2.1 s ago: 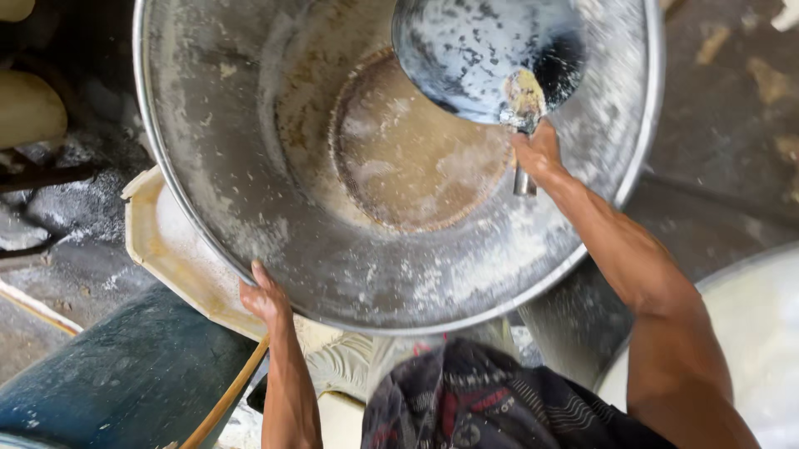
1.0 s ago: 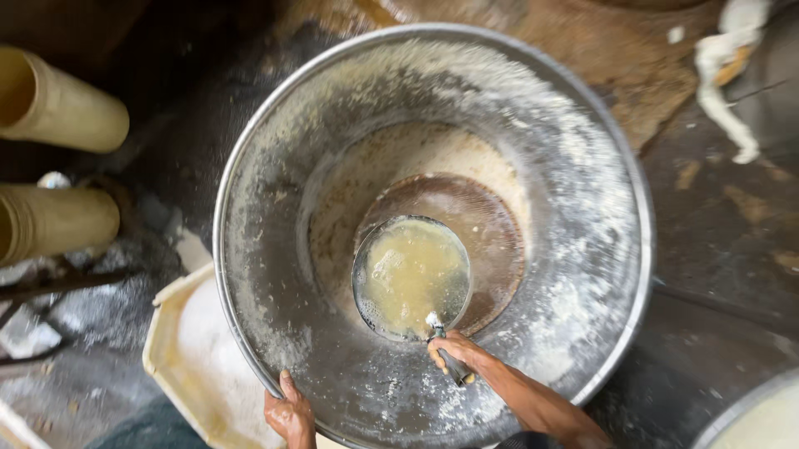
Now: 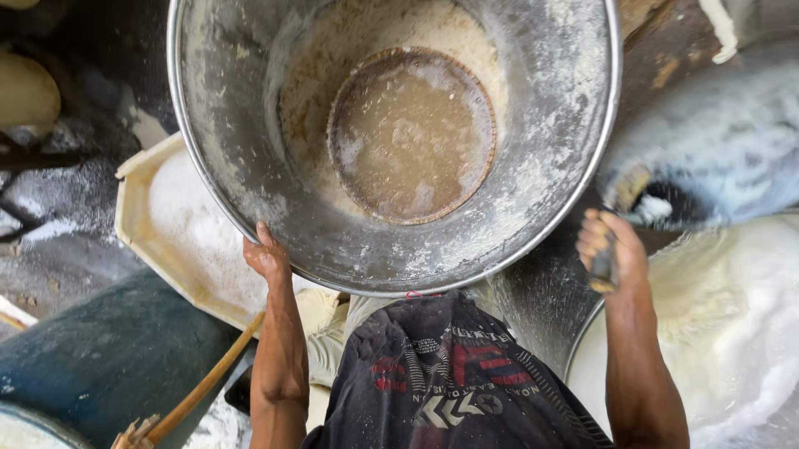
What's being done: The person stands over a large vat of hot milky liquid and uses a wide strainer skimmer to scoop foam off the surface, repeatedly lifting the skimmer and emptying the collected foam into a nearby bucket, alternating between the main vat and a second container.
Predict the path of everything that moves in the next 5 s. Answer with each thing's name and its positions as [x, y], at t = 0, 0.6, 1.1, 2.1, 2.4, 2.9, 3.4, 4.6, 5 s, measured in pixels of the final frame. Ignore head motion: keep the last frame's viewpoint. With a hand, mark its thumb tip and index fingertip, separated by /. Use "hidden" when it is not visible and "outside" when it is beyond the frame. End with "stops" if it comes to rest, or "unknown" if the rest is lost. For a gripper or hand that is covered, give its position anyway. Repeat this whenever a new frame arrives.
wide metal scoop pan with handle: [712, 150] [464, 81] [413, 171] [630, 117] [640, 101] [455, 70] [424, 145] [666, 107] [757, 172]
round woven bamboo sieve: [412, 135] [412, 135] [412, 135] [412, 135] [412, 135] [403, 135] [407, 143] [429, 100] [454, 95]
left hand: [260, 223]/[257, 226] [254, 250]/[258, 267] [249, 262]/[254, 279] [247, 219]/[212, 219] [296, 183]/[269, 178] [348, 200]/[334, 208] [352, 204]/[345, 211] [417, 114]/[410, 124] [397, 66]/[391, 81]
right hand: [605, 217]/[591, 216] [499, 106]/[524, 88] [434, 206]/[438, 214] [589, 220]/[572, 229] [564, 178]/[545, 180] [494, 97]/[511, 81] [450, 166]/[460, 163] [614, 200]/[593, 206] [660, 236]/[634, 232]

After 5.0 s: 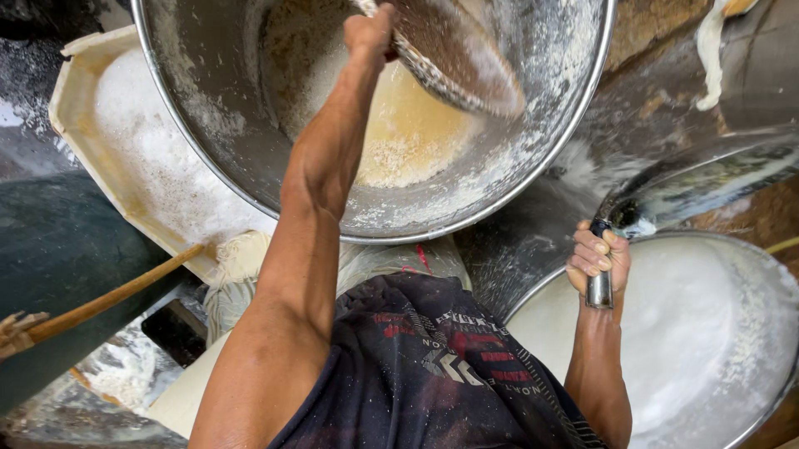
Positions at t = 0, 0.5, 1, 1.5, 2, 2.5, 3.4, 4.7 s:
wide metal scoop pan with handle: [712, 185] [640, 275] [601, 275] [618, 278] [507, 280] [373, 407] outside [660, 285]
round woven bamboo sieve: [447, 47] [379, 27] [373, 25] [381, 94] stops
left hand: outside/[387, 16] [374, 64]/[377, 62] [377, 92]/[380, 94] [275, 184]/[274, 156] [341, 381]/[350, 388] [371, 371]/[372, 368] [445, 408]/[440, 399] [390, 414]/[390, 407]
right hand: [609, 234]/[587, 225] [541, 310]/[526, 300] [511, 321]/[496, 312] [533, 338]/[523, 330] [492, 352]/[491, 351] [470, 428]/[470, 413] outside [649, 315]/[649, 318]

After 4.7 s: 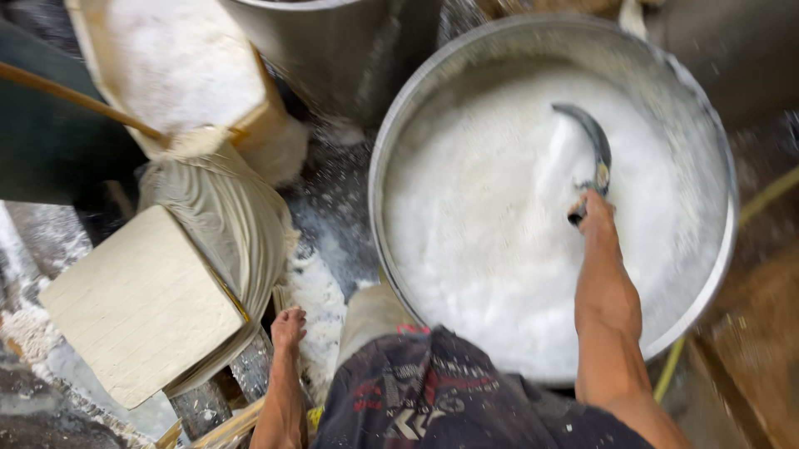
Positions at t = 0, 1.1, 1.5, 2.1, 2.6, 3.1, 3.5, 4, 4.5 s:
wide metal scoop pan with handle: [582, 143] [497, 156] [565, 189] [580, 191] [479, 124] [479, 179] [561, 200] [604, 223] [531, 149]
left hand: [299, 300]/[302, 301] [405, 269]/[394, 267] [413, 279]/[388, 271] [405, 294]/[390, 281] [400, 300]/[382, 289] [403, 289]/[390, 282] [410, 281]/[395, 276] [410, 288]/[377, 277] [403, 301]/[373, 289]
right hand: [578, 185]/[580, 192] [518, 188]/[547, 171] [588, 216]/[605, 210] [584, 236]/[586, 245] [503, 163]/[504, 174] [507, 195]/[515, 186] [587, 228]/[610, 213] [616, 264]/[615, 267] [535, 185]/[536, 193]

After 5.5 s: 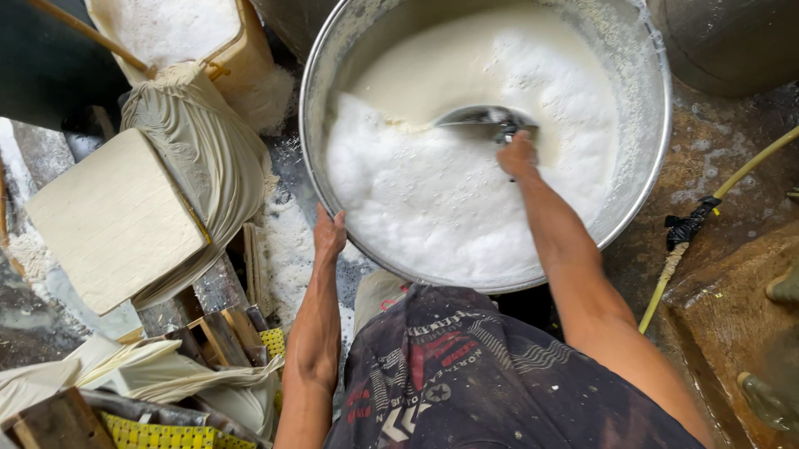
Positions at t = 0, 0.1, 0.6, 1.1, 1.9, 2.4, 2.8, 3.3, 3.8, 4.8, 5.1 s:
wide metal scoop pan with handle: [484, 122] [505, 129] [540, 161] [484, 71] [448, 100] [532, 145] [525, 158] [459, 57] [421, 93] [526, 198] [491, 214]
left hand: [343, 207]/[325, 194] [344, 206]/[325, 191] [344, 208]/[323, 193] [338, 218]/[317, 201] [339, 213]/[318, 197] [344, 205]/[324, 187] [344, 211]/[326, 196] [336, 218]/[319, 202] [334, 220]/[316, 203] [358, 210]/[350, 223] [360, 211]/[351, 226]
right hand: [501, 143]/[521, 132] [514, 151]/[542, 141] [554, 212]/[554, 214] [483, 119]/[482, 127] [465, 123]/[485, 110] [549, 181]/[558, 179] [534, 210]/[536, 216] [463, 108]/[464, 115] [441, 114]/[454, 108] [519, 229]/[544, 226] [481, 248]/[495, 253]

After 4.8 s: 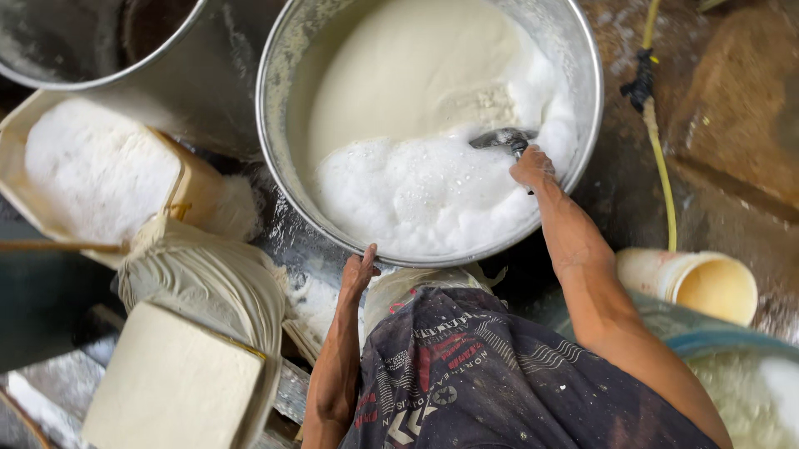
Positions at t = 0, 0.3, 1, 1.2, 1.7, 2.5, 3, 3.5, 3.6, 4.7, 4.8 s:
wide metal scoop pan with handle: [503, 140] [485, 171] [758, 324] outside outside [669, 306] [576, 157] outside outside [742, 346] [708, 311]
left hand: [376, 239]/[375, 257] [377, 239]/[376, 259] [440, 285]/[433, 282] [468, 281]/[457, 281] [533, 300]/[525, 281] [456, 198]/[455, 189] [451, 151]/[453, 151] [521, 205]/[510, 185] [523, 223]/[512, 198] [481, 248]/[482, 231] [475, 247]/[476, 233]
right hand: [515, 167]/[533, 153] [497, 203]/[509, 200] [670, 362]/[705, 358] outside outside/[603, 448] [644, 392]/[636, 401] [565, 233]/[562, 246] [694, 332]/[688, 335] [703, 377]/[692, 380] [687, 412]/[677, 413] [667, 382]/[663, 389]

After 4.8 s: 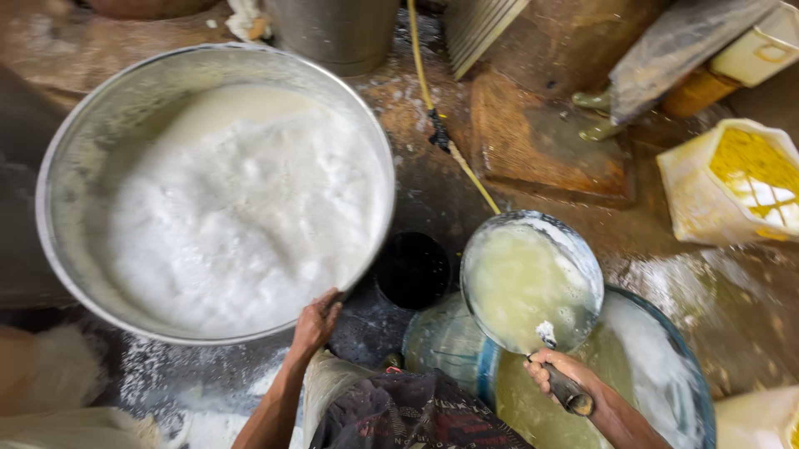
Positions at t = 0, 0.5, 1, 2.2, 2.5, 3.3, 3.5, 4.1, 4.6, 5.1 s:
wide metal scoop pan with handle: [532, 284] [393, 209] [571, 233] [592, 301] [505, 245] [346, 70] [315, 101] [170, 149] [168, 194] [252, 170]
left hand: [338, 305]/[336, 292] [334, 309]/[336, 297] [328, 312]/[325, 297] [330, 295]/[324, 283] [265, 313]/[258, 304] [237, 331]/[194, 346] [244, 333]/[202, 356] [241, 351]/[199, 372] [241, 355]/[200, 366] [235, 336]/[189, 356]
right hand: [533, 358]/[533, 366] [414, 267]/[416, 281] [514, 289]/[519, 288] [576, 373]/[566, 382] [508, 310]/[500, 322] [391, 148]/[391, 138] [349, 133]/[357, 131] [210, 160]/[216, 165] [203, 196]/[207, 181] [289, 176]/[290, 157]

